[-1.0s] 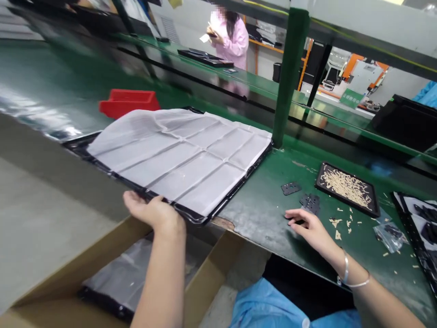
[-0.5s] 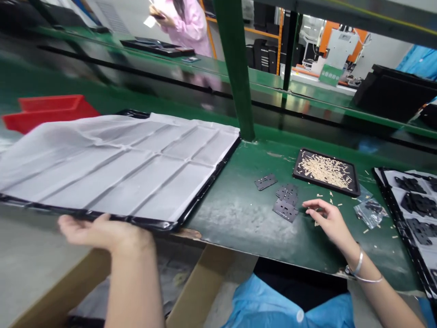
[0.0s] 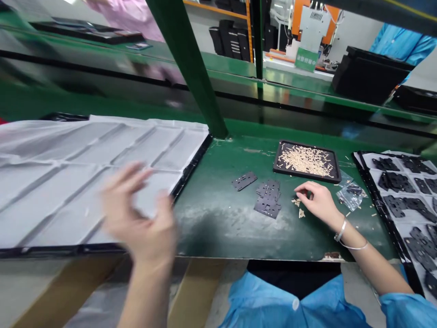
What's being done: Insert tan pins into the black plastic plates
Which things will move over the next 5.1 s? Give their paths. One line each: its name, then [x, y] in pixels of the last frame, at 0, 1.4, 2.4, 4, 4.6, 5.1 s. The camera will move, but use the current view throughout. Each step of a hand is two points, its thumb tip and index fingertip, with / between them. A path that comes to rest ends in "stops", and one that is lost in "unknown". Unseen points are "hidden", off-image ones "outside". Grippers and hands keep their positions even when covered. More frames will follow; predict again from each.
left hand: [160, 194]/[144, 173] [304, 193]/[301, 200] [304, 199]/[301, 210] [309, 201]/[299, 206] [301, 195]/[300, 203] [299, 196]/[300, 204]

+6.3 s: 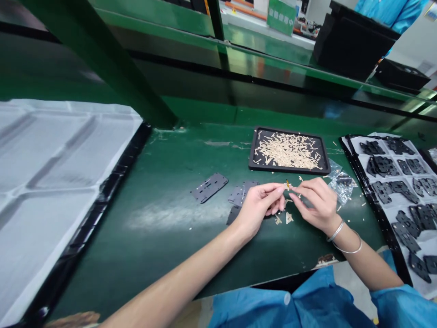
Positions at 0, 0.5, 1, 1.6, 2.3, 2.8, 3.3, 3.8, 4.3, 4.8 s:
black plastic plate: [213, 186] [213, 186] [213, 186] [213, 186] [213, 186] [213, 186] [213, 186] [241, 191] [271, 198] [284, 202]
small black component with amber flex tab: [287, 186] [289, 191] [287, 193] [292, 197] [291, 204] [294, 203] [300, 195] [297, 198] [296, 193] [296, 191]
left hand: [290, 188]/[289, 197] [290, 194]/[288, 205] [287, 196]/[285, 207] [293, 200]/[286, 210] [291, 203]/[279, 214] [298, 207]/[284, 203] [276, 187]/[263, 189] [262, 195]/[248, 186] [283, 184]/[269, 184] [291, 194]/[277, 191]
right hand: [293, 193]/[292, 193] [293, 193]/[292, 196] [291, 195]/[288, 197] [321, 166]/[314, 164] [292, 204]/[294, 209] [293, 203]/[296, 206] [298, 196]/[302, 198] [296, 197]/[300, 199] [294, 194]/[299, 195] [298, 192]/[302, 196]

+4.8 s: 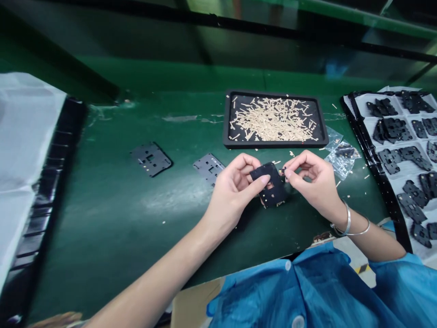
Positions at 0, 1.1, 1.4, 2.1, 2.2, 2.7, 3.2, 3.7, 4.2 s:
black plastic plate: [269, 185] [254, 175] [253, 177] [253, 176] [253, 177] stops
small black component with amber flex tab: [283, 171] [277, 182] [277, 183] stops
left hand: [275, 177]/[258, 173] [260, 165]/[240, 163] [260, 165]/[240, 164] [260, 168]/[241, 164] [260, 168]/[242, 164] [263, 170]/[241, 163] [262, 169]/[241, 163] [264, 169]/[241, 164] [265, 172]/[241, 164]
right hand: [285, 173]/[290, 177] [281, 184]/[289, 189] [280, 184]/[288, 189] [278, 187]/[286, 189] stops

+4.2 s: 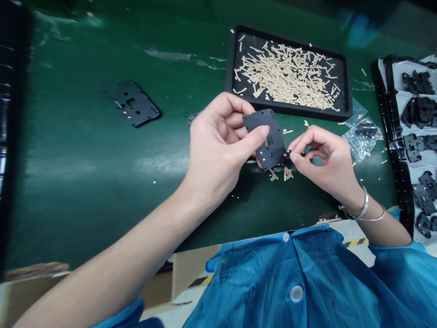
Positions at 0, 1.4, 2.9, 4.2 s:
left hand: [282, 134]/[250, 120] [277, 128]/[251, 120] [275, 126]/[250, 118] [270, 122]/[245, 115]
right hand: [291, 157]/[299, 163] [288, 154]/[298, 156] [291, 144]/[297, 150] [275, 156]/[291, 152]

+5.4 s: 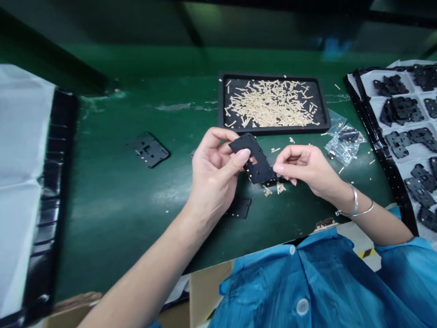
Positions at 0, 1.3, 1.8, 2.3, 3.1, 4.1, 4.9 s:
black plastic plate: [253, 159] [268, 176] [254, 174] [256, 175] [269, 162] [264, 169] [269, 167]
left hand: [254, 151]/[236, 144] [273, 169]/[280, 169] [281, 182]/[278, 156] [281, 184]/[277, 159] [280, 181]/[266, 147] [283, 181]/[275, 151] [285, 183]/[276, 152]
right hand: [265, 173]/[278, 171] [278, 168]/[278, 176] [276, 180]/[279, 172] [269, 176]/[283, 174] [269, 180]/[279, 163] [268, 174]/[279, 168] [276, 159]/[282, 156]

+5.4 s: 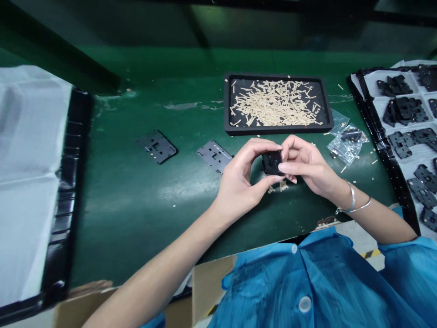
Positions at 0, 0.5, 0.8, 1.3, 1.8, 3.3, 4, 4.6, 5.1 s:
black plastic plate: [272, 163] [261, 176] [264, 174] [266, 161] [290, 50] [321, 52] stops
small component with tan backing: hidden hidden hidden hidden [269, 175] [282, 170] stops
left hand: [289, 181]/[280, 154] [268, 154]/[286, 147] [271, 151]/[294, 150] [244, 133]/[269, 130] [225, 122]/[237, 120] [287, 167]/[279, 177] [279, 170]/[278, 178] stops
right hand: [274, 170]/[286, 159] [280, 158]/[284, 159] [278, 159]/[291, 166] [282, 150]/[287, 151] [305, 65]/[305, 44] [288, 162]/[282, 168] [283, 166]/[282, 171] [282, 167]/[286, 176] [282, 167]/[287, 174]

